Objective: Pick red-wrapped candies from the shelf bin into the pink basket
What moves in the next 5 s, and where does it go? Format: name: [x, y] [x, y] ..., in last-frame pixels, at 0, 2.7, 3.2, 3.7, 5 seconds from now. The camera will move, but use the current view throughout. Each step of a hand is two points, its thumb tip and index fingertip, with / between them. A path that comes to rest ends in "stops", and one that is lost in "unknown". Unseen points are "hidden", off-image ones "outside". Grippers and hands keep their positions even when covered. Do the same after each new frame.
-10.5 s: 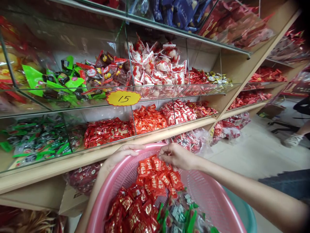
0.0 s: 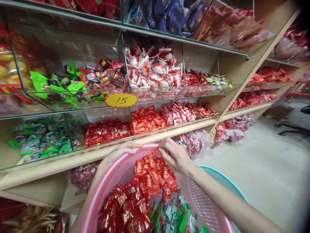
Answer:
red-wrapped candy: hidden hidden [160, 112] [157, 155] hidden
right hand: [162, 151]/[158, 151] [156, 117]/[153, 119] [162, 114]/[160, 115] [161, 147]/[161, 151] [155, 155]/[154, 154]

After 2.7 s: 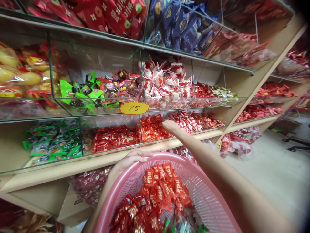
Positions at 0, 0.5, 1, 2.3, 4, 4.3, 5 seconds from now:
pink plastic basket: hidden hidden hidden [169, 216] hidden [171, 218] [165, 222]
red-wrapped candy: hidden [169, 121] [168, 164] hidden hidden hidden hidden
red-wrapped candy: hidden hidden hidden hidden [159, 134] [165, 155] [157, 191]
right hand: [164, 125]/[160, 127] [171, 123]/[169, 123] [172, 156]/[172, 160] [164, 165]/[162, 164] [156, 135]/[163, 139] [172, 161]/[175, 165] [161, 196]/[170, 207]

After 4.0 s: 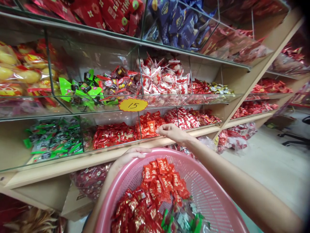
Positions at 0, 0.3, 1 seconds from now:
pink plastic basket: hidden [169, 208] [164, 211]
red-wrapped candy: [158, 130] [164, 150] [156, 184]
right hand: [155, 131]/[161, 135] [170, 155]/[173, 159] [160, 189]/[169, 198]

